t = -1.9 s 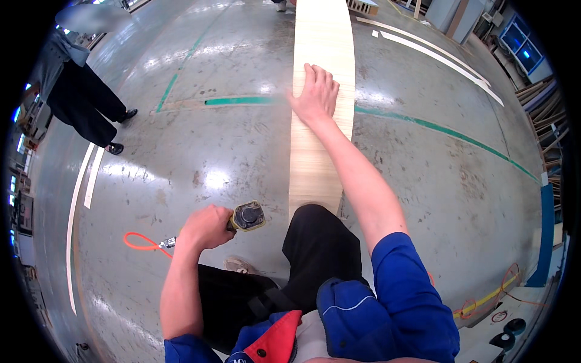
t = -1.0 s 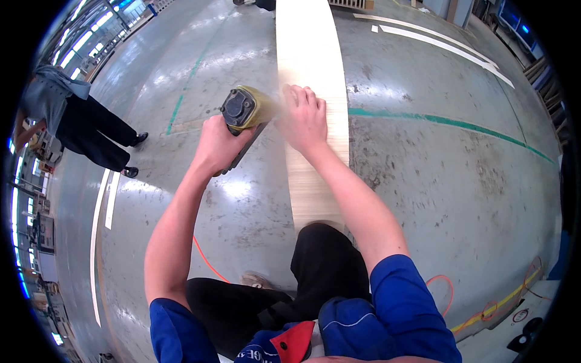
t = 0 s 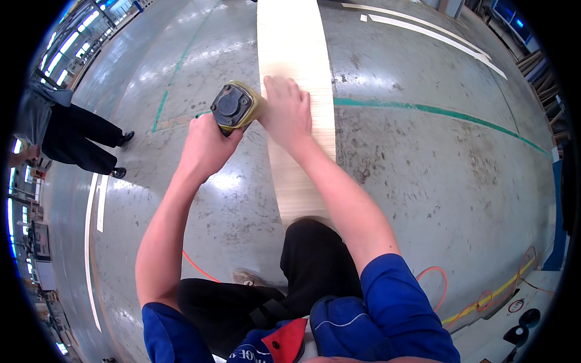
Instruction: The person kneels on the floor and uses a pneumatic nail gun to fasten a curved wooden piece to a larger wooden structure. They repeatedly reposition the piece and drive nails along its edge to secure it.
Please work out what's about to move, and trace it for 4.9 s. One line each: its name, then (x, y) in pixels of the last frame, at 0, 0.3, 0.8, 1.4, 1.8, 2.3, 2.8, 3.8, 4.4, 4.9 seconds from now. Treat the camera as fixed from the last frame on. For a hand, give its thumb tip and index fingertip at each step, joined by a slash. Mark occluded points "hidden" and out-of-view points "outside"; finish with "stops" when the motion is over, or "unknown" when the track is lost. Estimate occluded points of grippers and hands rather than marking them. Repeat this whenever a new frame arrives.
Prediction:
olive-yellow pneumatic nail gun with orange hose: (234, 111) (227, 114) (225, 112) (187, 213) (184, 221) (187, 220) (181, 186) (178, 168) (193, 38) (225, 118)
left hand: (239, 127)/(232, 125) (233, 125)/(229, 118) (232, 123)/(227, 115) (191, 219)/(186, 218) (187, 223)/(183, 225) (189, 226)/(185, 228) (185, 188)/(181, 192) (186, 173)/(181, 177) (196, 38)/(194, 43) (223, 126)/(222, 119)
right hand: (261, 110)/(269, 79) (261, 108)/(269, 78) (262, 111)/(270, 79) (269, 108)/(274, 75) (278, 108)/(278, 79) (279, 115)/(284, 81) (280, 82)/(287, 53) (275, 36)/(298, 7) (269, 43)/(309, 14) (276, 46)/(303, 16)

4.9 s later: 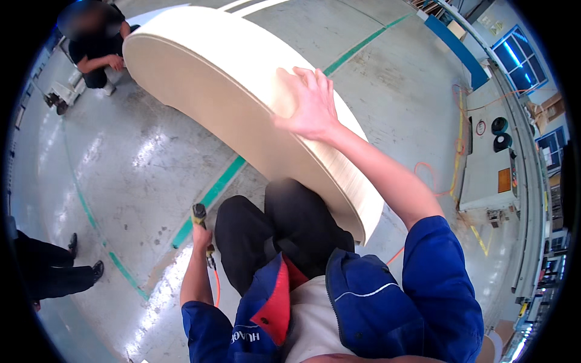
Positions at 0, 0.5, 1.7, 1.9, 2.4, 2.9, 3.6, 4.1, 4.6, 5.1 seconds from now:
olive-yellow pneumatic nail gun with orange hose: (201, 222) (170, 176) (332, 85) (336, 82) (266, 176) (359, 142) (373, 149) (180, 252) (216, 294) (216, 290)
left hand: (208, 231)/(198, 226) (168, 184)/(165, 187) (260, 104)/(234, 98) (250, 100)/(227, 99) (209, 166)/(187, 172) (293, 157)/(265, 152) (304, 163)/(279, 148) (174, 254)/(171, 260) (233, 297)/(228, 303) (238, 296)/(234, 301)
right hand: (277, 120)/(284, 72) (272, 120)/(277, 74) (264, 121)/(272, 72) (266, 117)/(277, 70) (308, 161)/(307, 138) (310, 154)/(310, 147) (306, 157)/(303, 149) (325, 156)/(314, 144) (324, 167)/(323, 158) (328, 169)/(326, 162)

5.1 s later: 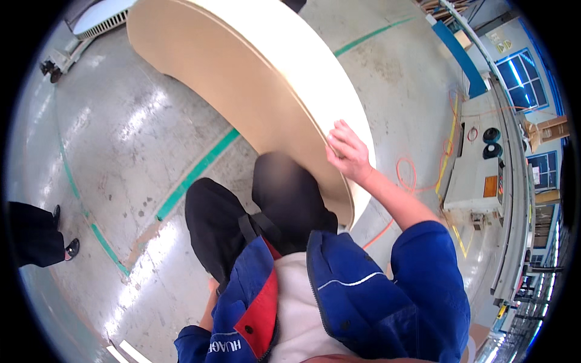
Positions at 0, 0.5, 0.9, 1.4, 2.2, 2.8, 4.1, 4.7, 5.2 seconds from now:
olive-yellow pneumatic nail gun with orange hose: (199, 266) (199, 261) (204, 259) (181, 231) (178, 223) (175, 214) stops
left hand: (221, 273)/(216, 279) (211, 265)/(209, 272) (215, 266)/(209, 269) (191, 236)/(178, 228) (196, 227)/(175, 221) (158, 184)/(144, 181) outside outside (152, 87)/(154, 84)
right hand: (329, 146)/(328, 137) (259, 57)/(255, 29) (232, 29)/outside (204, 15)/outside (204, 11)/outside outside (257, 18)/(285, 7) (243, 46)/(234, 17) (240, 34)/(235, 18)

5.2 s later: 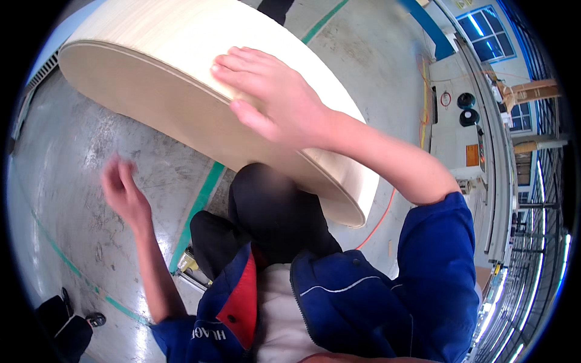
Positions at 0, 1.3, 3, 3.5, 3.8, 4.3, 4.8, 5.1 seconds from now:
olive-yellow pneumatic nail gun with orange hose: (189, 268) (184, 279) (185, 287) (104, 262) (34, 169) (44, 90) (53, 86) (54, 84)
left hand: (122, 170)/(121, 162) (193, 275)/(190, 278) (213, 294)/(209, 295) (141, 274)/(137, 279) (63, 196)/(62, 192) (62, 78)/(65, 87) (68, 68)/(69, 76) (69, 70)/(69, 77)
right hand: (236, 103)/(220, 73) (249, 99)/(227, 67) (165, 75)/(148, 45) (152, 63)/(142, 45) (105, 24)/(114, 10) (93, 38)/(99, 37) stops

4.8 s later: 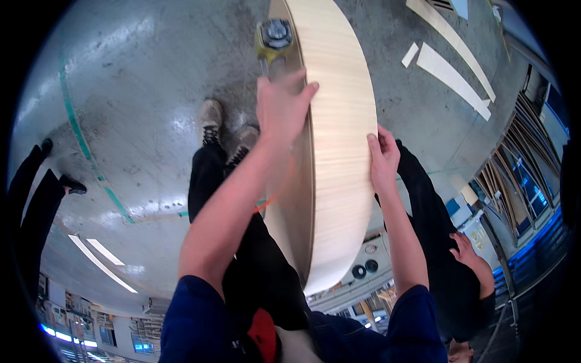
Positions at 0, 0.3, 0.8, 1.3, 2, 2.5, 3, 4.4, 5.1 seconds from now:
olive-yellow pneumatic nail gun with orange hose: (274, 50) (277, 50) (276, 82) (237, 140) (214, 241) (232, 274) (266, 306) (275, 324) (288, 318)
left hand: (316, 88)/(301, 74) (313, 84)/(299, 68) (309, 79)/(296, 67) (252, 137)/(259, 110) (211, 259)/(208, 244) (234, 282)/(227, 272) (264, 314)/(262, 312) (273, 326)/(266, 329) (286, 320)/(279, 322)
right hand: (369, 136)/(372, 125) (368, 132)/(370, 122) (320, 276)/(341, 258) (301, 279)/(315, 267) (309, 277)/(328, 267) (305, 282)/(320, 277) (305, 284)/(315, 280) (301, 289)/(316, 287) (294, 292)/(301, 294)

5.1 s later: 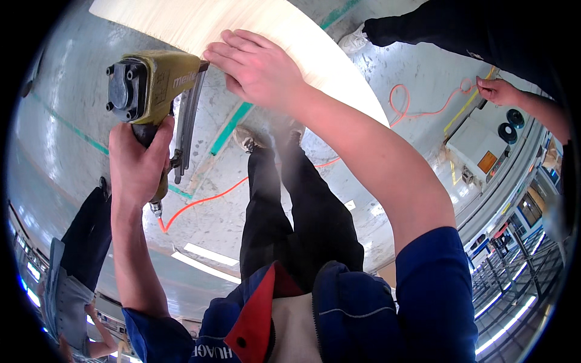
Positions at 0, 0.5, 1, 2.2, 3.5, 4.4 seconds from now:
olive-yellow pneumatic nail gun with orange hose: (159, 104) (157, 100) (193, 70) (190, 99) (226, 133) (278, 158)
left hand: (170, 119)/(166, 136) (171, 116)/(168, 131) (185, 107)/(173, 107) (192, 134)/(181, 138) (241, 153)/(231, 165) (288, 172)/(280, 187)
right hand: (231, 74)/(209, 55) (230, 72)/(212, 50) (241, 65)/(226, 49) (247, 80)/(228, 63) (286, 111)/(275, 95) (308, 132)/(304, 116)

